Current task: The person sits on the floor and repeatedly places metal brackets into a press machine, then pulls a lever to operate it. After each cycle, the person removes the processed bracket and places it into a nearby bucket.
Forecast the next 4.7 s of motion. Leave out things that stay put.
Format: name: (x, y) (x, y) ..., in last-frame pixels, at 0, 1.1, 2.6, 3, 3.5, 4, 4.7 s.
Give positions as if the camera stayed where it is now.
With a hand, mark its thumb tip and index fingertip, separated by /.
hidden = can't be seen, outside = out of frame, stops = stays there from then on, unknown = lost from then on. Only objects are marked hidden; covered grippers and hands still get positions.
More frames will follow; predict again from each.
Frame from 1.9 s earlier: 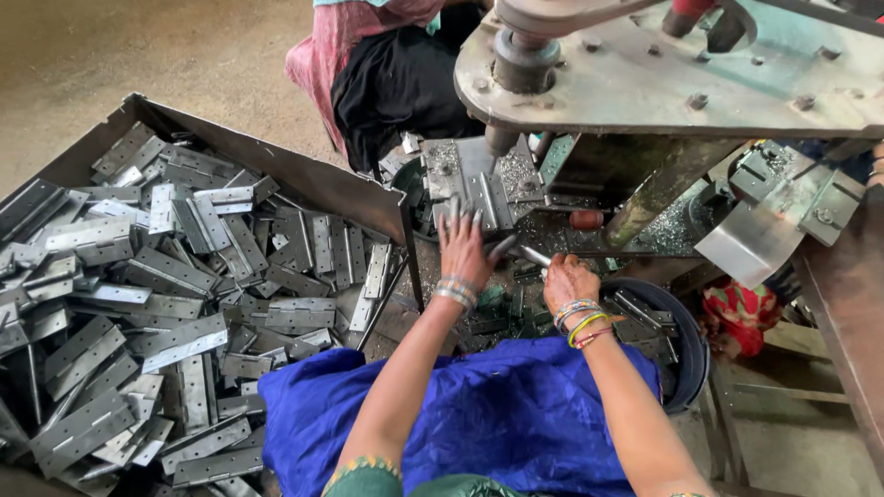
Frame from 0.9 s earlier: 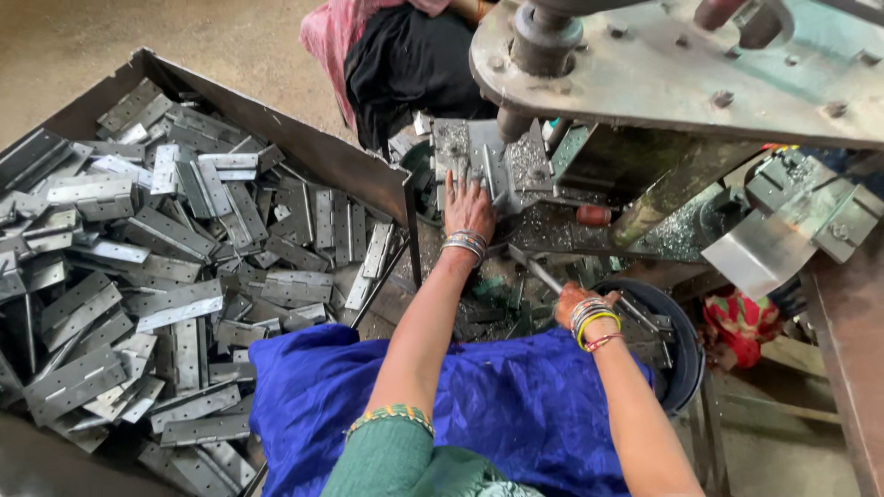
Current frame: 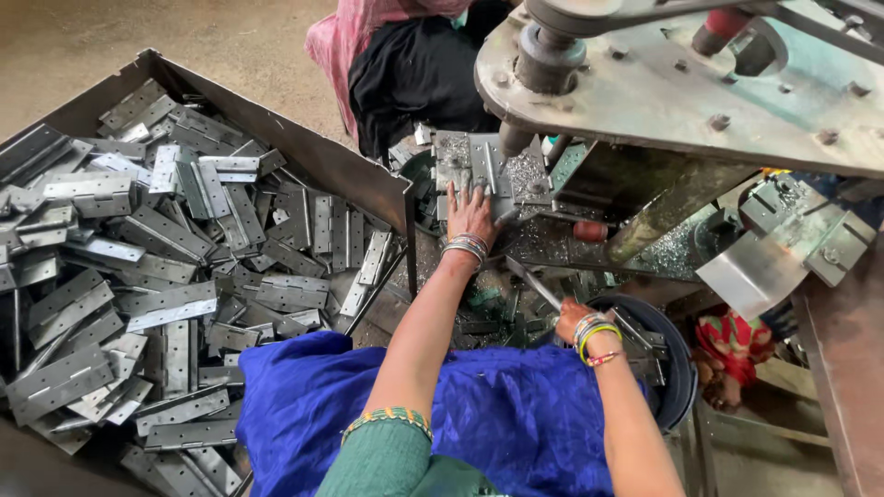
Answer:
metal press lever handle: (540, 289) (526, 295) (524, 253) (517, 246) (512, 253) (523, 267) (522, 260)
steel hinge bracket: (294, 217) (294, 217) (294, 217) (302, 208) (318, 211) (315, 258) (321, 253)
left hand: (503, 219)/(485, 185) (503, 194)/(481, 162) (327, 236)/(292, 236) (322, 222)/(301, 232) (310, 204)/(295, 202) (329, 255)/(305, 247) (338, 254)/(351, 246)
right hand: (568, 319)/(569, 314) (545, 338)/(551, 326) (533, 267)/(552, 257) (526, 261)/(545, 251) (523, 268)/(540, 261) (533, 282)/(551, 269) (532, 276)/(551, 259)

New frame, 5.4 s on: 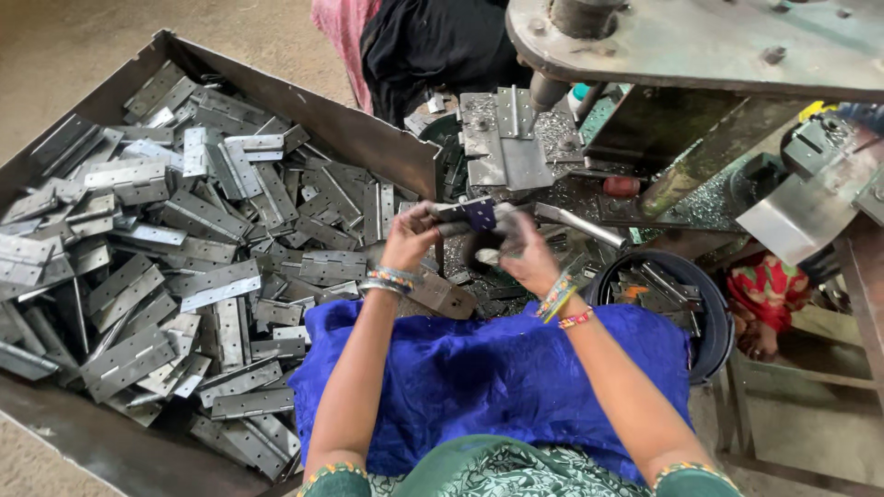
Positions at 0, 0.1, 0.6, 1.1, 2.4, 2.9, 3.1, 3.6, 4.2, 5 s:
metal press lever handle: (580, 225) (580, 225) hidden hidden (576, 254) (586, 252) (590, 242) (576, 259) (572, 257) (575, 251)
steel hinge bracket: (515, 112) (515, 112) (515, 112) (515, 112) (515, 112) (526, 97) (527, 92) hidden hidden hidden
steel hinge bracket: (467, 215) (470, 227) (518, 163) (534, 195) (548, 147) (551, 150) (551, 142) (551, 137) (551, 117) (543, 99)
left hand: (448, 228)/(445, 217) (456, 241)/(453, 230) (449, 243)/(440, 222) (458, 251)/(446, 227) (551, 179)/(541, 144) (549, 179)/(545, 161) (558, 168)/(542, 152) (562, 179)/(546, 154) (566, 171)/(544, 142) (561, 143)/(540, 120)
right hand: (495, 262)/(502, 218) (486, 249)/(485, 229) (539, 181)/(534, 169) (559, 221)/(547, 205) (589, 278)/(594, 280) (605, 278)/(608, 274) (620, 268)/(624, 261) (590, 290)/(593, 286) (584, 291)/(585, 289) (591, 282)/(593, 278)

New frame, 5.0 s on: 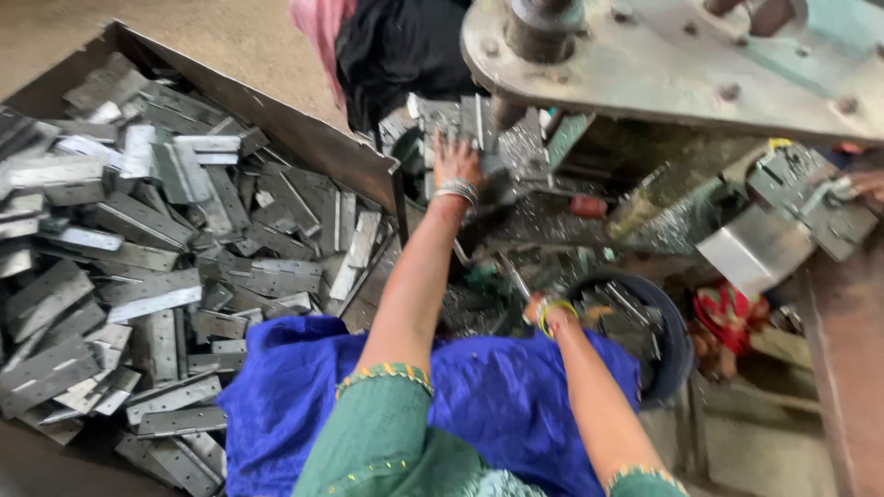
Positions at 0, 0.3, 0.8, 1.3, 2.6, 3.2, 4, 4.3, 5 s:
metal press lever handle: (517, 279) (526, 270) (515, 280) (540, 274) (552, 256) (518, 285) (522, 280) (516, 289) (514, 283)
steel hinge bracket: (477, 124) (478, 130) (480, 126) (492, 217) (483, 184) (484, 179) (482, 162) (482, 162) (486, 145)
left hand: (495, 171)/(476, 145) (492, 177)/(474, 137) (482, 158)/(475, 139) (479, 257)/(491, 228) (470, 231)/(464, 205) (488, 218)/(481, 193) (477, 193)/(476, 187) (485, 201)/(478, 186) (483, 195)/(480, 173)
right hand: (530, 313)/(535, 308) (552, 301)/(557, 296) (529, 310)/(532, 308) (559, 298)/(562, 286) (480, 207)/(481, 194) (530, 318)/(536, 317) (536, 314)/(543, 307) (525, 321)/(530, 317) (521, 325)/(522, 320)

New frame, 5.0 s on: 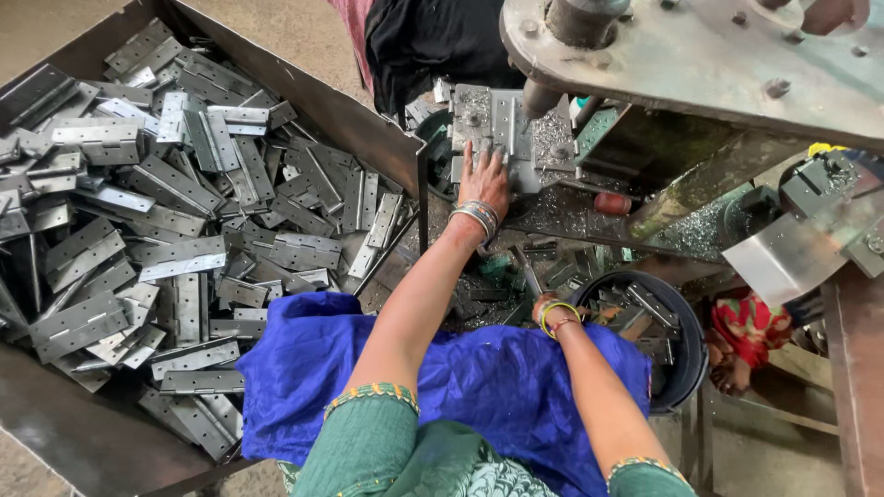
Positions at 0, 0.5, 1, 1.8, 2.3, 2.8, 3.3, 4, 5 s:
metal press lever handle: (528, 272) (542, 257) (534, 264) (536, 219) (526, 214) (524, 225) (524, 225) (524, 225) (531, 274)
steel hinge bracket: (510, 130) (508, 113) (501, 109) stops
steel hinge bracket: (360, 200) (360, 200) (360, 200) (360, 200) (360, 200) (352, 162) (438, 292) (500, 175) (507, 159)
left hand: (503, 179)/(502, 157) (502, 153)/(498, 146) (401, 163)/(396, 149) (374, 211)/(347, 199) (343, 195)/(318, 182) (340, 175)/(334, 176) (411, 281)/(414, 278) (471, 224)/(465, 202) (506, 195)/(502, 169)
right hand: (531, 314)/(533, 309) (564, 294)/(565, 294) (548, 306)/(552, 303) (549, 234)/(572, 222) (538, 229)/(563, 219) (504, 239)/(521, 207) (470, 292)/(442, 261) (517, 229)/(511, 183) (539, 307)/(544, 297)

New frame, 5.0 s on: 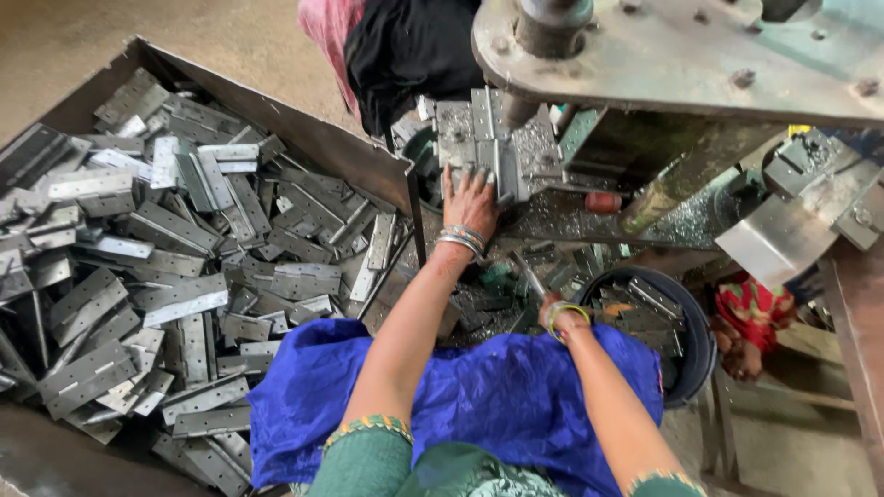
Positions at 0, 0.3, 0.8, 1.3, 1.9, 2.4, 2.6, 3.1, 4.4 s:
metal press lever handle: (532, 279) (539, 264) (541, 263) (532, 276) (535, 283) (545, 261) (542, 266) (541, 264) (532, 274)
steel hinge bracket: (496, 168) (496, 156) (498, 153) (499, 152) (496, 140) (495, 127) stops
left hand: (498, 204)/(492, 179) (500, 186)/(489, 169) (501, 188)/(500, 182) (503, 199)/(495, 185) (502, 185)/(494, 161) (501, 163)/(490, 145) (498, 159)/(490, 138) (493, 156)/(488, 139) (488, 154)/(490, 149)
right hand: (543, 312)/(547, 300) (564, 297)/(568, 290) (565, 295)/(575, 284) (548, 315)/(553, 305) (556, 313)/(558, 306) (574, 291)/(581, 286) (571, 307)/(577, 305) (567, 312)/(574, 312) (542, 302)/(550, 300)

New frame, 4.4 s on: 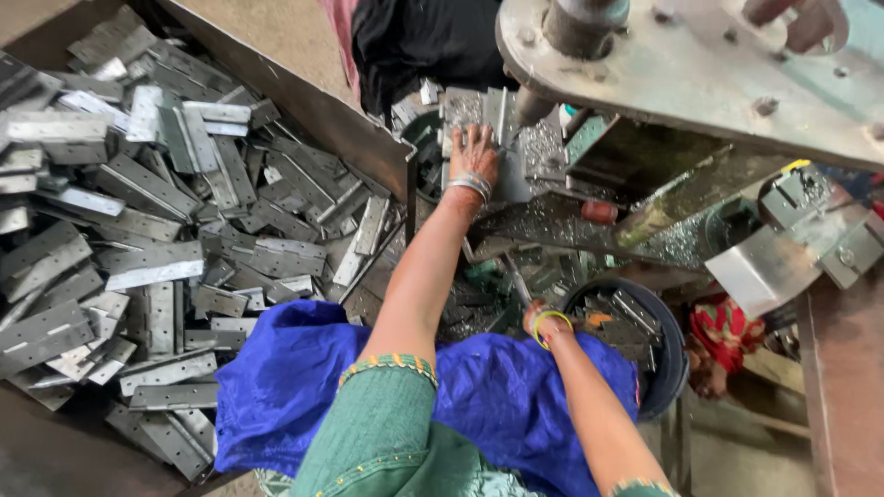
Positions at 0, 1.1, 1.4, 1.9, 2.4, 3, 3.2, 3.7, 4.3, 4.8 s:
metal press lever handle: (518, 282) hidden hidden (539, 243) (520, 282) (520, 287) (520, 289) (524, 280) (519, 281) (536, 265)
steel hinge bracket: (501, 119) (538, 222) (515, 196) (505, 184) (507, 172) (501, 160) (502, 159) (505, 142) (507, 139) (503, 129)
left hand: (489, 153)/(491, 148) (511, 209)/(512, 200) (483, 197)/(466, 188) (514, 212)/(497, 186) (499, 211)/(496, 180) (499, 192)/(495, 169) (500, 213)/(493, 180) (511, 198)/(497, 167) (512, 207)/(500, 171) (508, 185)/(493, 152)
right hand: (525, 311)/(532, 309) (562, 253)/(564, 223) (528, 213)/(527, 202) (551, 264)/(559, 255) (528, 325)/(532, 317) (529, 329)/(535, 317) (530, 338)/(534, 332) (532, 316)/(544, 304) (521, 311)/(533, 290) (559, 297)/(565, 290)

